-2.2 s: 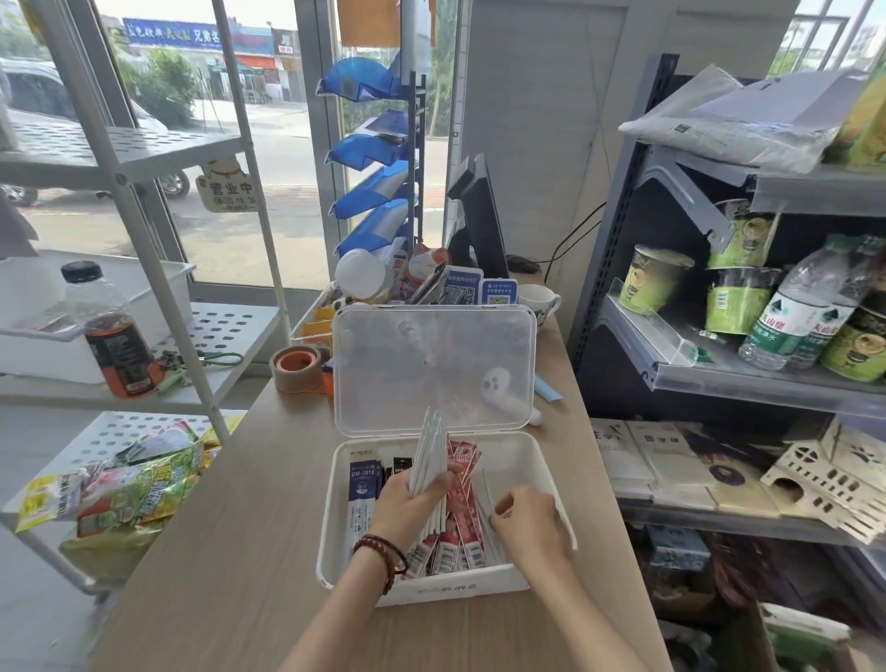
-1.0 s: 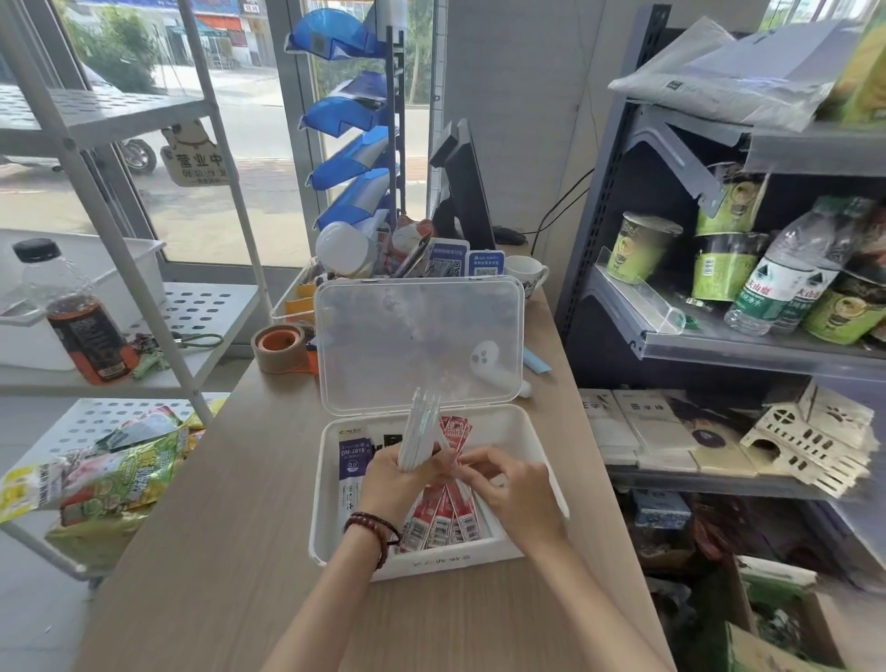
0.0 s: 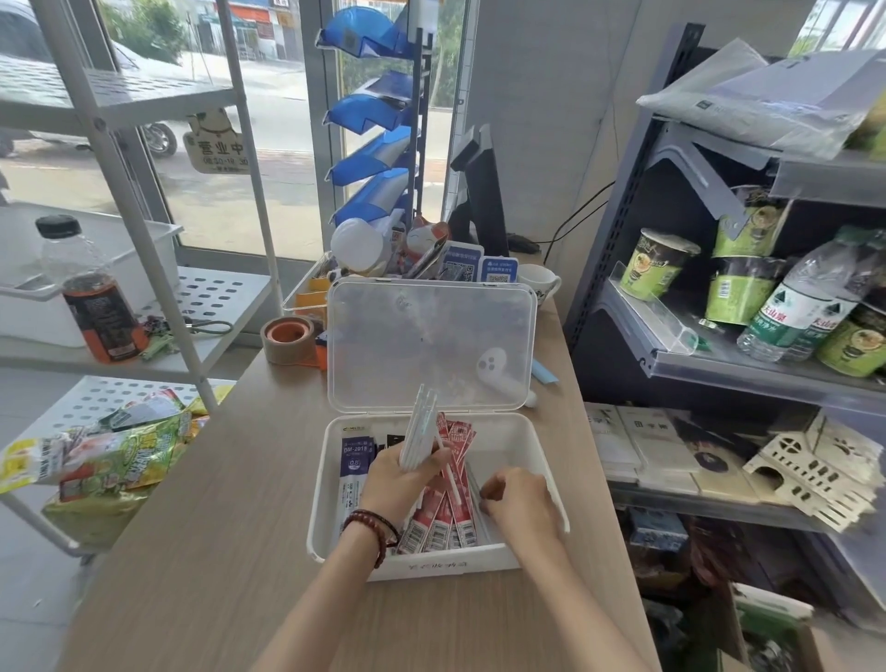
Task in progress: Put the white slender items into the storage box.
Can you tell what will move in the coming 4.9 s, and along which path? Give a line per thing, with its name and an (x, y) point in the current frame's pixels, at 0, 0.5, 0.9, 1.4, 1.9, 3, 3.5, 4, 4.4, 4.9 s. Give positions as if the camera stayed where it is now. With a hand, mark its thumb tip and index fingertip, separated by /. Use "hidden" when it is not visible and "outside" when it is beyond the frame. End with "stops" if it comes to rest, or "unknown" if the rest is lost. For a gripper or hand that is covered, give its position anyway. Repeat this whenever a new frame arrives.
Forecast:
bundle of white pen refills: (415, 443) (413, 446) (416, 448) (428, 453) (431, 449) (436, 457) (430, 452) (428, 451) (432, 454) (440, 459)
single white pen refill: hidden hidden (454, 473) (481, 482) (484, 488) hidden hidden hidden hidden hidden
single white pen refill: hidden hidden hidden hidden hidden (463, 469) (479, 480) (485, 489) hidden hidden
single white pen refill: hidden hidden hidden hidden hidden hidden hidden hidden (462, 449) (485, 457)
left hand: (451, 452)/(446, 458) (450, 452)/(447, 455) (450, 454)/(446, 460) (457, 458)/(452, 467) (443, 438)/(435, 475) (461, 460)/(458, 472) (453, 453)/(447, 471) (453, 453)/(447, 468) (457, 458)/(450, 469) (466, 464)/(460, 471)
right hand: (491, 499)/(483, 492) (488, 489)/(488, 481) (456, 468)/(464, 473) (487, 469)/(489, 463) (499, 492)/(495, 486) (466, 457)/(474, 467) (484, 451)/(492, 458) (500, 494)/(487, 479) (473, 450)/(475, 456) (486, 448)/(495, 456)

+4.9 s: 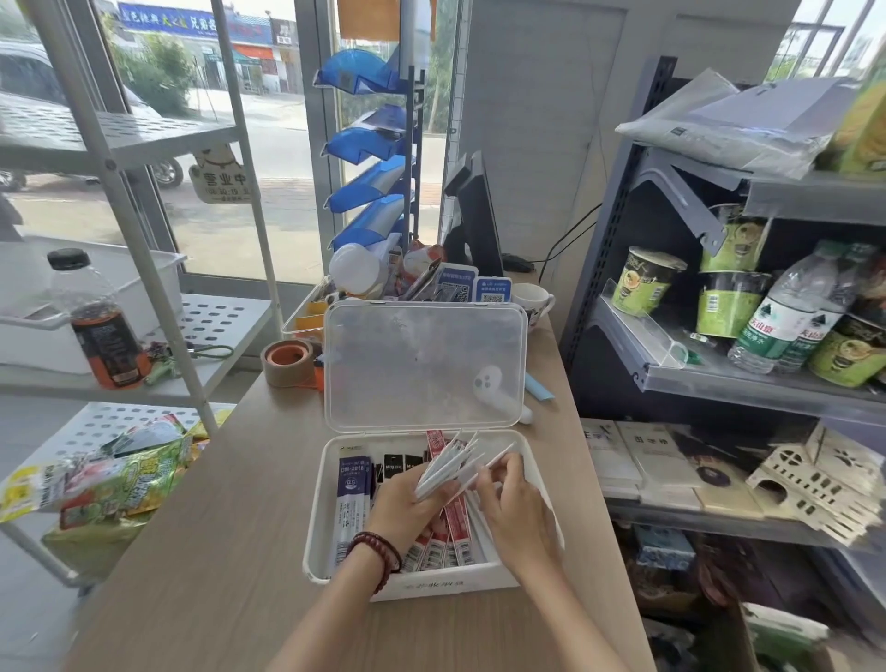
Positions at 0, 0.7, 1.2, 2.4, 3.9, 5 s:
bundle of white pen refills: (435, 477) (427, 472) (428, 470) (435, 476) (403, 470) (404, 471)
single white pen refill: (479, 474) (477, 496) (481, 504) hidden hidden hidden
single white pen refill: hidden hidden hidden hidden (446, 494) (480, 505)
left hand: (460, 481)/(455, 488) (450, 471)/(443, 486) (453, 473)/(445, 483) (456, 484)/(452, 493) (428, 455)/(435, 462) (435, 464)/(421, 488)
right hand: (480, 464)/(489, 472) (480, 481)/(481, 483) (485, 507)/(479, 511) (513, 457)/(507, 467) (440, 489)/(451, 492) (495, 508)/(482, 501)

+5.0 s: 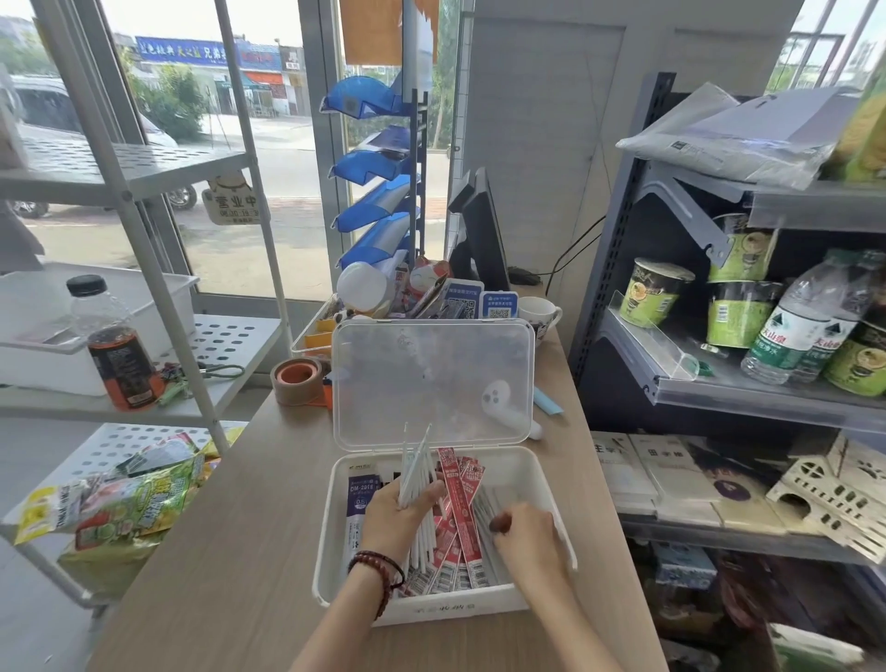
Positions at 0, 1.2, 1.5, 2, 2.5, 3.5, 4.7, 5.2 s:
single white pen refill: hidden (464, 490) (487, 511) (497, 516) (490, 517) hidden hidden hidden
single white pen refill: hidden hidden hidden hidden hidden hidden (459, 503) (482, 506)
left hand: (443, 483)/(429, 507) (458, 493)/(458, 498) (434, 476)/(430, 505) (441, 484)/(441, 496) (450, 487)/(446, 494) (455, 494)/(454, 493) (458, 492)/(460, 488) (444, 478)/(437, 506)
right hand: (505, 527)/(492, 519) (458, 506)/(467, 480) (482, 500)/(503, 462) (504, 520)/(509, 494) (504, 527)/(490, 506) (466, 500)/(468, 497) (455, 513)/(455, 515) (489, 494)/(484, 499)

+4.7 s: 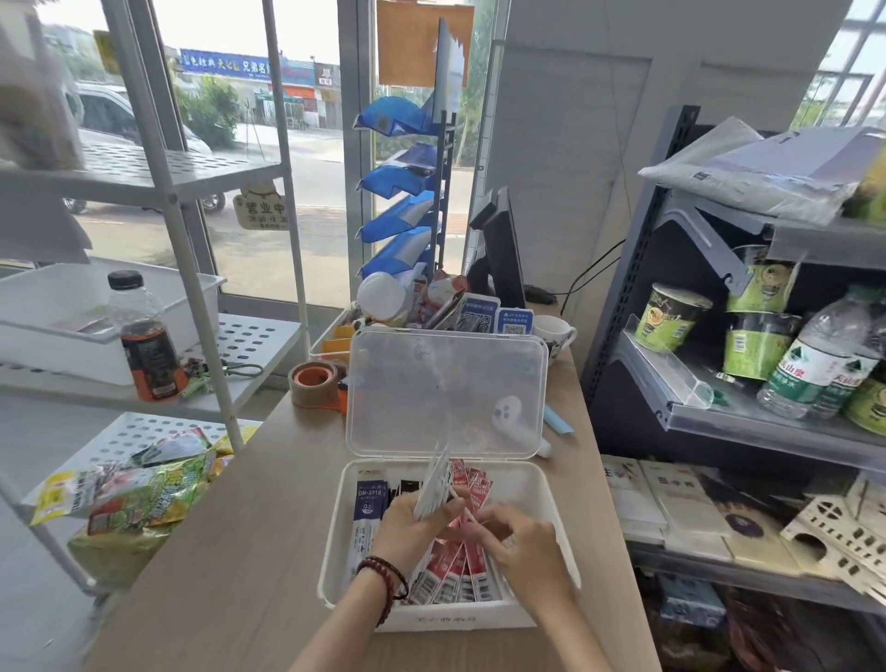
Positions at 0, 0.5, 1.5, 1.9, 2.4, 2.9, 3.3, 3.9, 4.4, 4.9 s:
bundle of white pen refills: (431, 496) (426, 494) (426, 492) (441, 504) (426, 493) (424, 490) (422, 490) (424, 492) (443, 499) (448, 507)
single white pen refill: (467, 514) (488, 519) (495, 536) hidden hidden hidden hidden hidden hidden hidden
single white pen refill: hidden hidden hidden (474, 504) (513, 504) (509, 529) hidden hidden hidden hidden
left hand: (466, 503)/(468, 499) (453, 488)/(444, 515) (448, 487)/(440, 513) (473, 508)/(470, 514) (454, 487)/(451, 501) (447, 484)/(446, 497) (448, 483)/(444, 494) (450, 485)/(444, 505) (466, 499)/(459, 524) (472, 513)/(466, 533)
right hand: (462, 523)/(462, 525) (496, 507)/(491, 513) (501, 519)/(501, 523) (475, 506)/(479, 520) (522, 491)/(513, 497) (499, 512)/(494, 527) (464, 523)/(477, 526) (513, 544)/(502, 542) (469, 508)/(474, 519) (473, 509)/(481, 521)

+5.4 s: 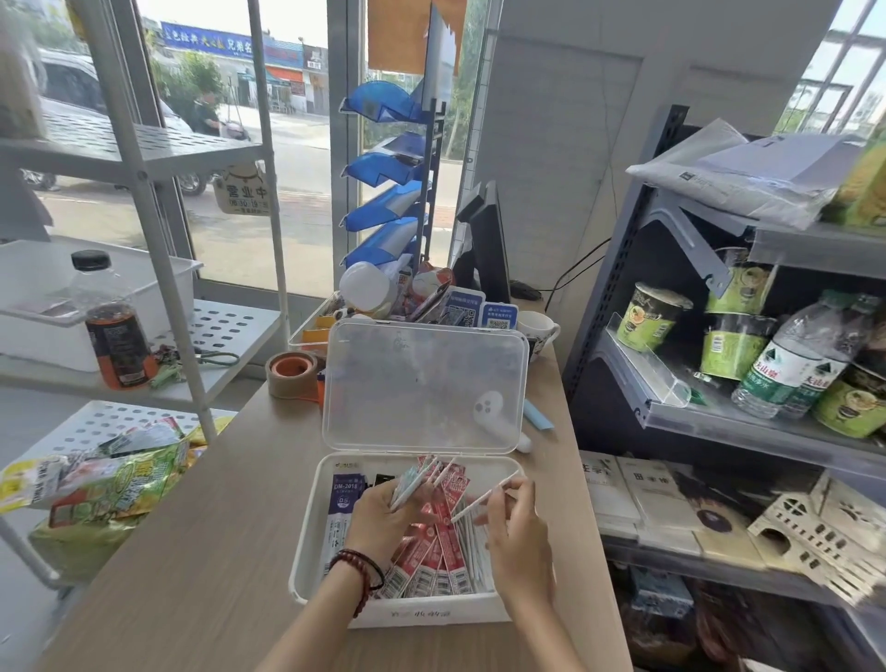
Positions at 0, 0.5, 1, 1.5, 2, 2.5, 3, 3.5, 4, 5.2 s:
bundle of white pen refills: (408, 492) (407, 490) (409, 490) (420, 501) (421, 501) (409, 496) (412, 498) (396, 487) (408, 481) (392, 507)
single white pen refill: (486, 495) (474, 532) (476, 534) hidden hidden hidden hidden hidden hidden hidden
single white pen refill: hidden hidden hidden (450, 501) (456, 516) (474, 512) (480, 533) hidden hidden hidden
left hand: (433, 488)/(437, 497) (426, 478)/(432, 501) (432, 486)/(423, 509) (446, 501)/(434, 523) (450, 503)/(452, 511) (438, 493)/(441, 498) (441, 498)/(439, 506) (415, 476)/(422, 499) (431, 448)/(432, 466) (410, 472)/(423, 481)
right hand: (496, 487)/(493, 494) (488, 530)/(476, 527) (478, 507)/(474, 523) (450, 498)/(451, 503) (463, 493)/(463, 504) (480, 491)/(480, 499) (493, 529)/(478, 524) (464, 508)/(465, 510) (427, 503)/(435, 502) (453, 544)/(453, 533)

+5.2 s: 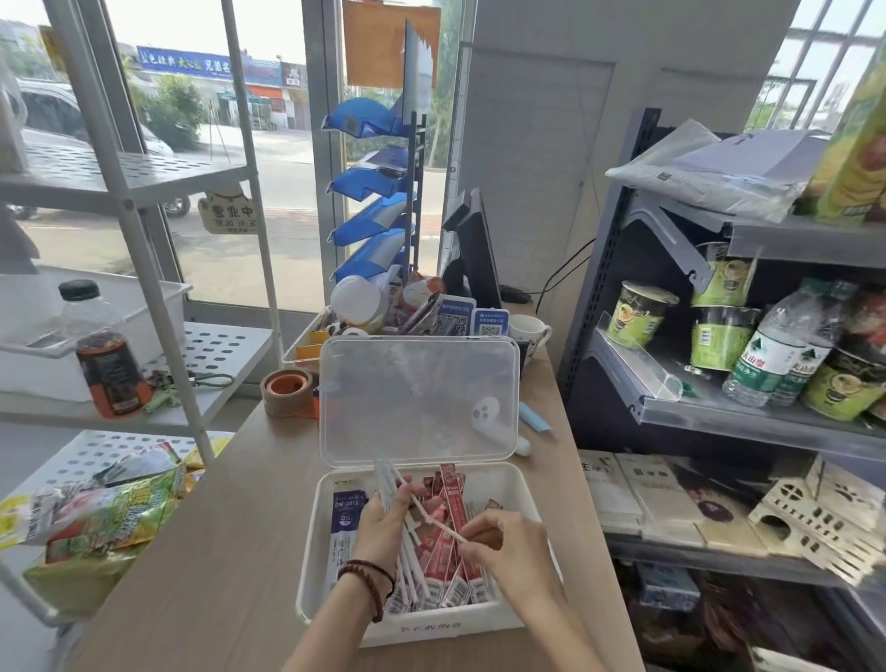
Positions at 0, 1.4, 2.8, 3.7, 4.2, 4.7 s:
bundle of white pen refills: (396, 520) (398, 532) (369, 514) (397, 524) (407, 523) (400, 542)
single white pen refill: hidden hidden (363, 470) (415, 497) (427, 498) (480, 554)
red refill packet: (458, 520) (454, 553) (455, 530) (436, 569) stops
left hand: (412, 483)/(425, 491) (413, 489)/(422, 491) (366, 469)/(374, 464) (412, 485)/(424, 487) (428, 496)/(441, 496) (422, 510)/(433, 522)
right hand: (459, 553)/(458, 542) (455, 538)/(485, 570) (441, 508)/(453, 507) (441, 506)/(441, 508) (428, 515)/(432, 499) (482, 535)/(484, 517)

